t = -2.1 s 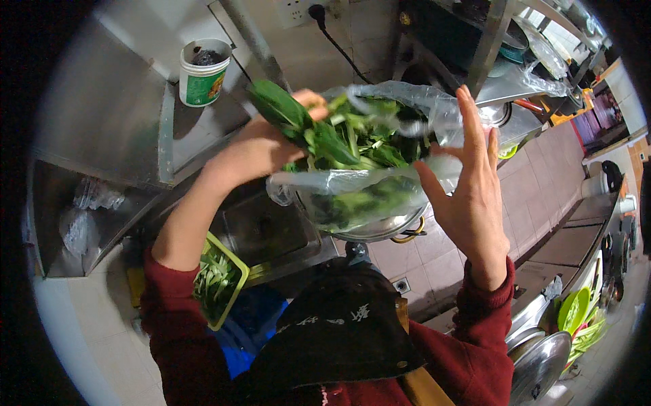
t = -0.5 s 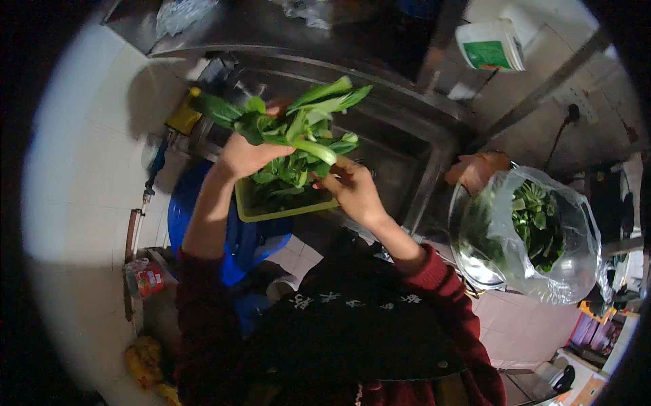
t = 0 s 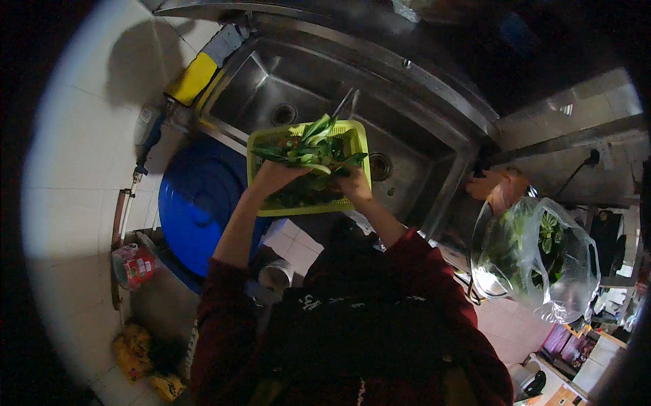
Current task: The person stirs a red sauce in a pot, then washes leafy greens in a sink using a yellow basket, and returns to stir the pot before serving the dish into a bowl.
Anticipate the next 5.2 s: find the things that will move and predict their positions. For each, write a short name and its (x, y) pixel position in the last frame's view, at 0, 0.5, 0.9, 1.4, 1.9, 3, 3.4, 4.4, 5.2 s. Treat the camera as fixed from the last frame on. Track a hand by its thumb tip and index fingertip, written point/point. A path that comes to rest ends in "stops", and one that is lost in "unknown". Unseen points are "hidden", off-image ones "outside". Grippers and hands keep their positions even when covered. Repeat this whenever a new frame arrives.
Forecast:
yellow plastic basket: (308, 170) (308, 170) (308, 170) (308, 170) (307, 168) (309, 167) (311, 167) (309, 167) (506, 282)
left hand: (307, 174)/(302, 145) (317, 175)/(318, 151) (312, 159)/(313, 156) (308, 162)/(309, 162) (296, 192)/(305, 164) (280, 196)/(286, 160) (311, 163)/(314, 156) (293, 154)/(287, 147) (530, 214)/(546, 224)
right hand: (332, 181)/(331, 169) (341, 173)/(341, 158) (342, 165)/(341, 158) (340, 169)/(338, 165) (365, 186)/(367, 164) (362, 191)/(369, 165) (358, 188)/(358, 174) (316, 164)/(322, 152) (437, 278)/(435, 272)

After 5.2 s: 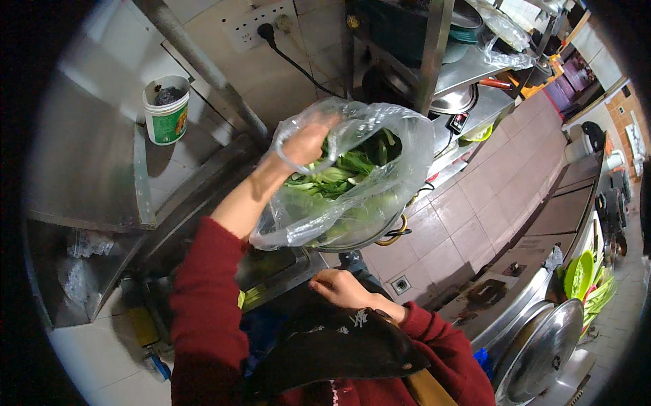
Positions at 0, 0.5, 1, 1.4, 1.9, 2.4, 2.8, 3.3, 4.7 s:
yellow plastic basket: (242, 297) (242, 297) (242, 297) (242, 297) (242, 297) (242, 297) (179, 323) (177, 307) (194, 264)
bunch of leafy greens: hidden hidden (330, 169) (322, 160) (282, 175) (166, 294) (216, 298) hidden hidden
left hand: (318, 139)/(341, 116) (314, 130)/(329, 112) (317, 193)/(334, 152) (323, 166)/(325, 146) (287, 188)/(292, 168) (175, 302)/(169, 281) (225, 324)/(209, 308) (202, 325)/(196, 307) (168, 338)/(168, 336)
right hand: (313, 287)/(313, 282) (315, 289)/(314, 284) (323, 292)/(320, 288) (326, 293)/(322, 287) (322, 288)/(319, 284) (301, 297)/(299, 294) (251, 297)/(254, 299) (256, 298)/(257, 296) (257, 242)/(258, 245)

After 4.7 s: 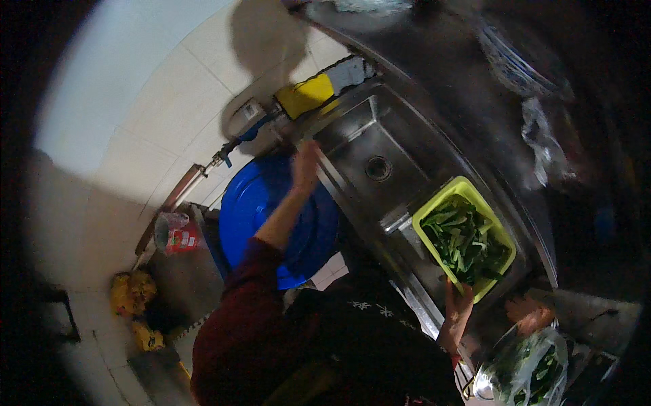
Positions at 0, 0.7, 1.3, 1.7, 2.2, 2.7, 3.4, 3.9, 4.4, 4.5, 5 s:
yellow plastic basket: (464, 240) (462, 237) (457, 231) (444, 232) (448, 239) (444, 234) (454, 240) (450, 238) (446, 232) stops
left hand: (317, 153)/(319, 151) (238, 162)/(231, 160) (372, 186)/(376, 183) (439, 239)/(461, 232) (438, 237)/(451, 236) (467, 237)/(472, 225) (462, 239)/(472, 239) (451, 248)/(463, 241) (471, 233)/(473, 220) stops
right hand: (468, 284)/(463, 282) (458, 282)/(457, 274) (456, 276)/(453, 271) (446, 278)/(443, 273) (451, 284)/(447, 279) (445, 281)/(441, 276) (455, 287)/(456, 279) (454, 285)/(451, 279) (451, 281)/(451, 272) stops

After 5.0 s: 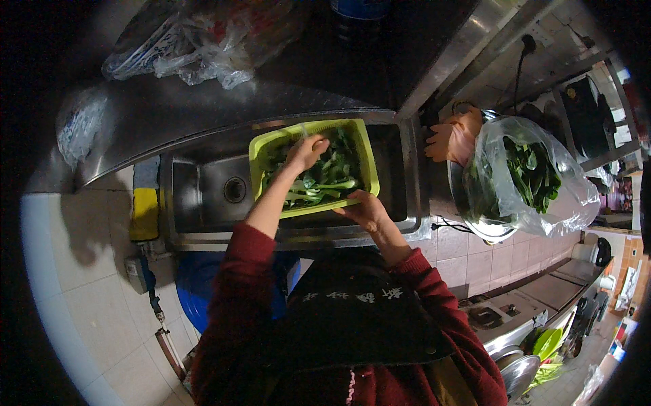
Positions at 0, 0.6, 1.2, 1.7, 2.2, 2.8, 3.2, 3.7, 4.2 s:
yellow plastic basket: (313, 168) (324, 163) (326, 163) (328, 162) (329, 161) (336, 168) (340, 176) (357, 181) (324, 181)
small green leaf scrap: hidden hidden hidden hidden (254, 198) (246, 175) (243, 163) (332, 146) hidden
left hand: (327, 147)/(321, 138) (304, 162)/(312, 143) (298, 161)/(303, 139) (342, 183)/(346, 170) (229, 152)/(239, 150) (271, 190)/(270, 184) (247, 167)/(243, 166) (332, 140)/(329, 143) (290, 164)/(287, 158)
right hand: (350, 195)/(344, 189) (360, 195)/(354, 190) (358, 194)/(356, 191) (363, 189)/(361, 191) (368, 192)/(367, 191) (377, 196)/(370, 189) (381, 203)/(375, 198) (392, 213)/(388, 208) (373, 169)/(369, 170)

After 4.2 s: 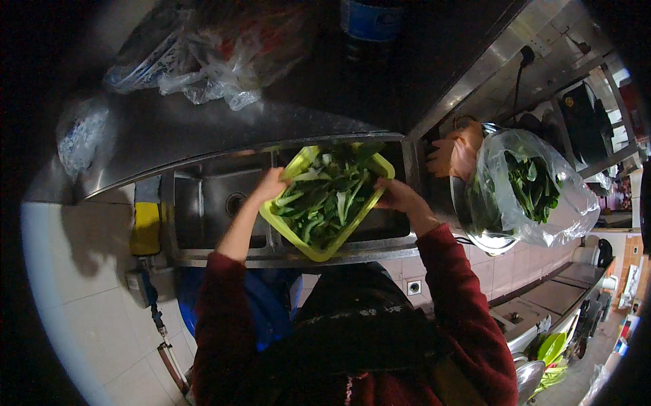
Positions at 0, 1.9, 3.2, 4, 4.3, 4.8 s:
yellow plastic basket: (327, 198) (312, 200) (316, 183) (317, 184) (317, 184) (324, 189)
left hand: (293, 181)/(290, 175) (316, 168)/(312, 168) (318, 194)/(323, 174) (299, 164)/(298, 155) (307, 178)/(306, 166) (316, 174)/(311, 160)
right hand: (376, 186)/(371, 186) (343, 206)/(343, 195) (339, 188)/(344, 173) (340, 193)/(345, 178) (342, 196)/(344, 181) (355, 201)/(354, 193)

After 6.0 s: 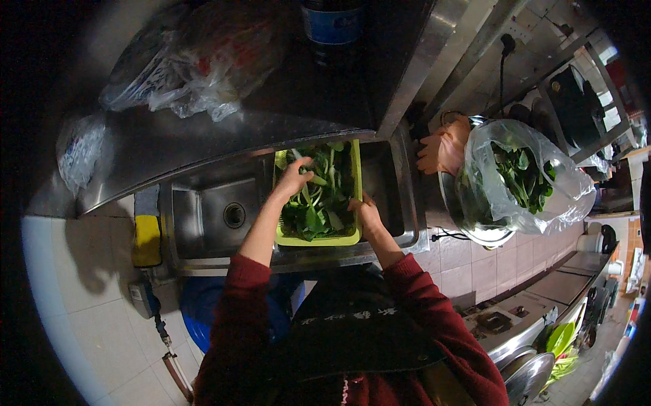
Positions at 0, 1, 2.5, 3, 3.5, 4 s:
left hand: (314, 170)/(308, 158) (314, 161)/(312, 166) (323, 184)/(319, 163) (306, 194)/(308, 168) (313, 213)/(316, 186) (301, 178)/(292, 162)
right hand: (351, 205)/(348, 194) (348, 205)/(345, 192) (349, 207)/(346, 190) (350, 202)/(346, 190) (339, 200)/(337, 185) (345, 203)/(342, 190)

